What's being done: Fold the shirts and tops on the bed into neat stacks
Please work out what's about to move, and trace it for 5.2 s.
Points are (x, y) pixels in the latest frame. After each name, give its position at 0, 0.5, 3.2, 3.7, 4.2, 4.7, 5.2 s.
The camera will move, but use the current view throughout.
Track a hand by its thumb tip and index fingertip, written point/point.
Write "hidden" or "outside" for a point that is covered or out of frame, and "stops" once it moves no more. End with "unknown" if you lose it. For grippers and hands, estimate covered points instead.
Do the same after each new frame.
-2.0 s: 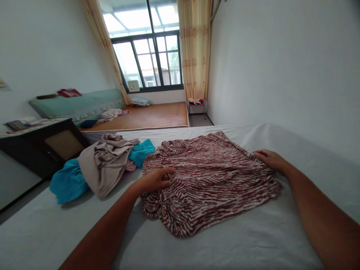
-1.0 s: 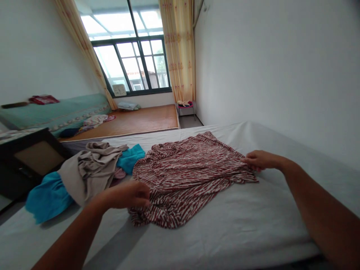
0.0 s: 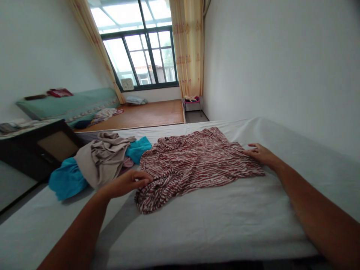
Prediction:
red and white striped top: (194, 164) (200, 162) (195, 161) (198, 159) (200, 153) (197, 149) (198, 167)
left hand: (151, 184)/(154, 186) (178, 178)/(177, 180) unknown
right hand: (243, 153)/(246, 147) (259, 142)/(256, 139) (263, 167)/(262, 166) (256, 156)/(249, 157) (255, 158)/(257, 155) (254, 161)/(249, 156) (226, 160)/(224, 160)

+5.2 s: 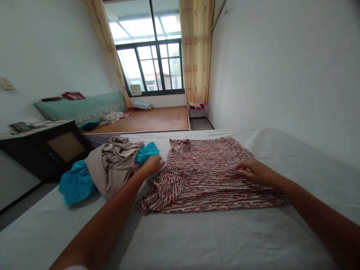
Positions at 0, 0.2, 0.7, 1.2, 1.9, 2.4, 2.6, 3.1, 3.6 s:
left hand: (167, 165)/(164, 164) (176, 162)/(175, 160) (159, 158)/(160, 154) (177, 174)/(179, 171) (178, 168)/(178, 170) (173, 163)/(174, 160) (183, 167)/(186, 164) (191, 177)/(194, 168) (177, 158)/(177, 161)
right hand: (239, 172)/(236, 172) (221, 174)/(218, 174) (222, 175)/(218, 173) (245, 162)/(242, 161) (261, 170)/(262, 169) (256, 159)/(256, 155) (244, 162)/(239, 161) (243, 165)/(239, 158) (242, 164)/(239, 158)

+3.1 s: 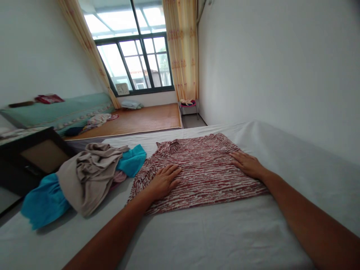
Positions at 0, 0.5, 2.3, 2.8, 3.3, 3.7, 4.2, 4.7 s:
red and white striped top: (200, 173) (197, 175) (202, 180) (202, 180) (206, 178) (207, 178) (206, 179) (200, 179)
left hand: (179, 181)/(182, 170) (165, 161)/(165, 163) unknown
right hand: (232, 162)/(229, 154) (232, 161)/(228, 154) (250, 142)/(250, 141) (252, 155)/(250, 155) unknown

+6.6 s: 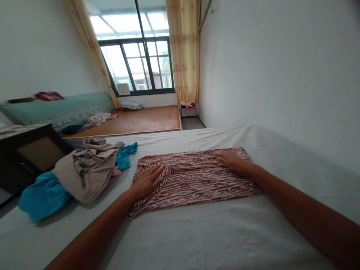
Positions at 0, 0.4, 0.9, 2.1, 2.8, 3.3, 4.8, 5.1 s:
red and white striped top: (194, 178) (198, 176) (206, 177) (197, 181) (196, 178) (193, 180) (179, 181) (183, 177)
right hand: (221, 153)/(217, 153) (253, 162)/(257, 166) (264, 170)/(265, 170) (162, 185)/(158, 180) (167, 186)/(160, 186) (236, 164)/(234, 161) (221, 156)/(220, 156) (221, 166)/(217, 164)

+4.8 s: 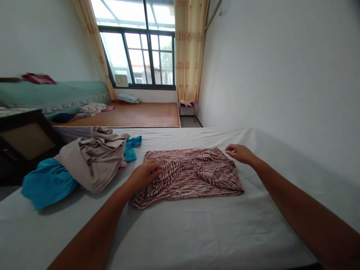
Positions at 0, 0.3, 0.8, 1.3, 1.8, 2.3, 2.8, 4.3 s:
left hand: (163, 171)/(164, 172) (204, 175)/(208, 173) (214, 179)/(215, 160) (205, 186)/(209, 184) (204, 185)/(212, 178) (203, 188)/(212, 180) (201, 189)/(211, 180) (211, 203)/(214, 186)
right hand: (226, 153)/(226, 153) (225, 163)/(222, 160) (220, 141)/(221, 144) (205, 146)/(205, 144) (199, 167)/(199, 170) (208, 161)/(205, 157) (193, 143)/(194, 139) (198, 155)/(194, 149)

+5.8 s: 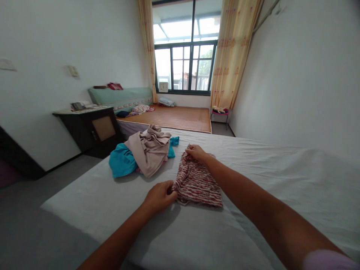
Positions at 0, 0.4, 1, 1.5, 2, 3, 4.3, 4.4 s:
red and white striped top: (197, 181) (197, 180) (201, 177) (200, 177) (247, 179) hidden (358, 191) (358, 191)
left hand: (173, 194)/(172, 196) (186, 169)/(189, 166) (191, 169)/(191, 161) (191, 167)/(191, 164) (188, 163)/(187, 161) (188, 165)/(186, 162) (184, 165)/(189, 163) (181, 162)/(187, 159)
right hand: (185, 150)/(187, 152) (200, 160)/(196, 161) (212, 173)/(210, 165) (205, 163)/(205, 155) (248, 162)/(245, 157) unknown

